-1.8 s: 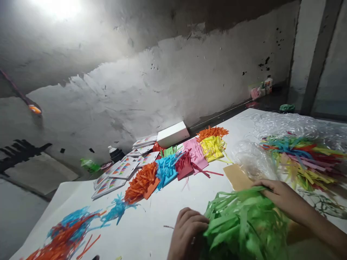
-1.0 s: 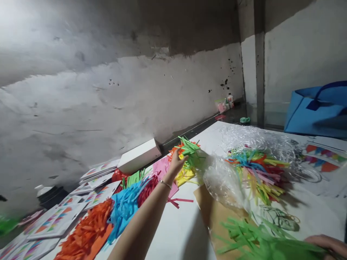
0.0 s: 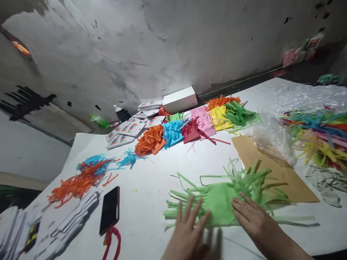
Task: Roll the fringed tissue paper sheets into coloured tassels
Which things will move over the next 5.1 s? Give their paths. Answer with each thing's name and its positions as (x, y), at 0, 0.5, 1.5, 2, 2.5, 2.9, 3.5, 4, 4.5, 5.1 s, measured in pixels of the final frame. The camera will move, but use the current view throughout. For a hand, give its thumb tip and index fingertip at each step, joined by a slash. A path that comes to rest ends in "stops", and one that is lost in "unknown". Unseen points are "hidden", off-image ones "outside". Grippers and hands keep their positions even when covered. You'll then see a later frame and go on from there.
green fringed tissue sheet: (221, 203) (227, 206) (228, 207) (226, 206) (225, 203) (223, 202) (227, 205) (225, 199) (224, 202) (226, 206)
left hand: (203, 237)/(209, 210) (224, 228)/(229, 223) (221, 235)/(227, 229) (219, 226)/(226, 229) (210, 201)/(213, 206) (208, 199)/(211, 199) (216, 210)/(222, 214) (211, 199)/(210, 205) (214, 205)/(218, 199) (213, 207)/(215, 211)
right hand: (243, 216)/(228, 212) (233, 227)/(228, 211) (250, 222)/(241, 224) (246, 218)/(235, 216) (235, 192)/(238, 201) (235, 209)/(226, 209) (238, 211)/(229, 209) (235, 193)/(240, 203) (230, 204)/(229, 210) (240, 200)/(240, 206)

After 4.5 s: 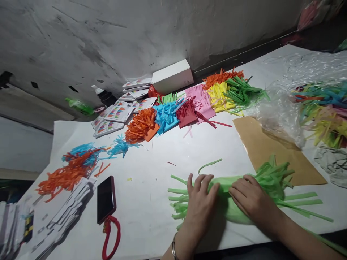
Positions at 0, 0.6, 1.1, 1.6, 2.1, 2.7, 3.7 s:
green fringed tissue sheet: (224, 188) (227, 192) (226, 194) (230, 196) (230, 194) (234, 178) outside
left hand: (214, 191)/(218, 185) (213, 193)/(215, 197) (215, 193)/(218, 193) (219, 195)/(219, 199) (222, 196)/(222, 202) (227, 206)/(235, 196) (242, 221)/(254, 209)
right hand: (232, 190)/(230, 196) (242, 186)/(241, 191) (230, 192)/(229, 199) (247, 192)/(240, 197) (243, 192)/(237, 195) (251, 175)/(245, 175) outside/(326, 222)

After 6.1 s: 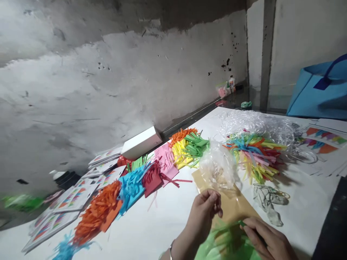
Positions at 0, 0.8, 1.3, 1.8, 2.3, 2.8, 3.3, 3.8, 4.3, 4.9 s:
left hand: (218, 190)/(218, 200) outside outside outside outside outside outside outside outside outside

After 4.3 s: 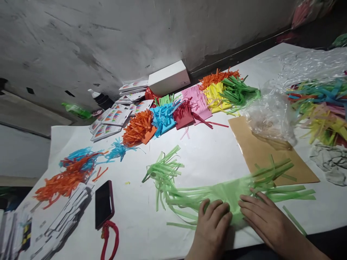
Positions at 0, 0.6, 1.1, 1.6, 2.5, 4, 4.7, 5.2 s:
green fringed tissue sheet: (230, 196) (227, 192) (229, 192) (225, 198) (223, 203) (228, 201) (229, 203) (260, 251)
left hand: (226, 220)/(231, 215) (211, 190)/(212, 195) (220, 198)/(222, 189) (212, 202)/(216, 207) (217, 202)/(222, 207) (217, 202)/(221, 207) (220, 196)/(225, 202) (250, 210)/(245, 218)
right hand: (250, 215)/(240, 213) (238, 180)/(237, 185) (241, 202)/(232, 201) (242, 196)/(240, 202) (236, 204)/(230, 207) (245, 197)/(241, 202) (238, 199)/(230, 200) (256, 211)/(245, 211)

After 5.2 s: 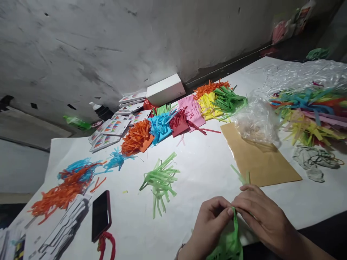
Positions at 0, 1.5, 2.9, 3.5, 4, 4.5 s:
green fringed tissue sheet: (230, 233) hidden (225, 230) (160, 191) (149, 189) (144, 188)
left hand: (236, 208)/(234, 216) (264, 140)/(262, 144) (226, 226)/(221, 227) (133, 195)/(135, 190) (135, 190)/(139, 184) (197, 138)/(203, 134)

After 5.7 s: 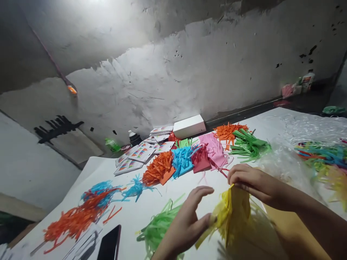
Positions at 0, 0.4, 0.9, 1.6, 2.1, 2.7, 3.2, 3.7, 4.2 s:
stack of yellow fringed tissue sheets: (234, 215) (245, 251) outside (250, 258) (249, 252) stops
left hand: (222, 223)/(219, 199) outside (249, 252)/(250, 253) (244, 255)/(249, 249) (246, 253)/(250, 259) (247, 257)/outside (247, 259)/outside outside outside
right hand: (235, 183)/(235, 191) (245, 201)/(245, 210) (247, 226)/(241, 229) (256, 255)/outside outside/(254, 252) outside outside outside outside

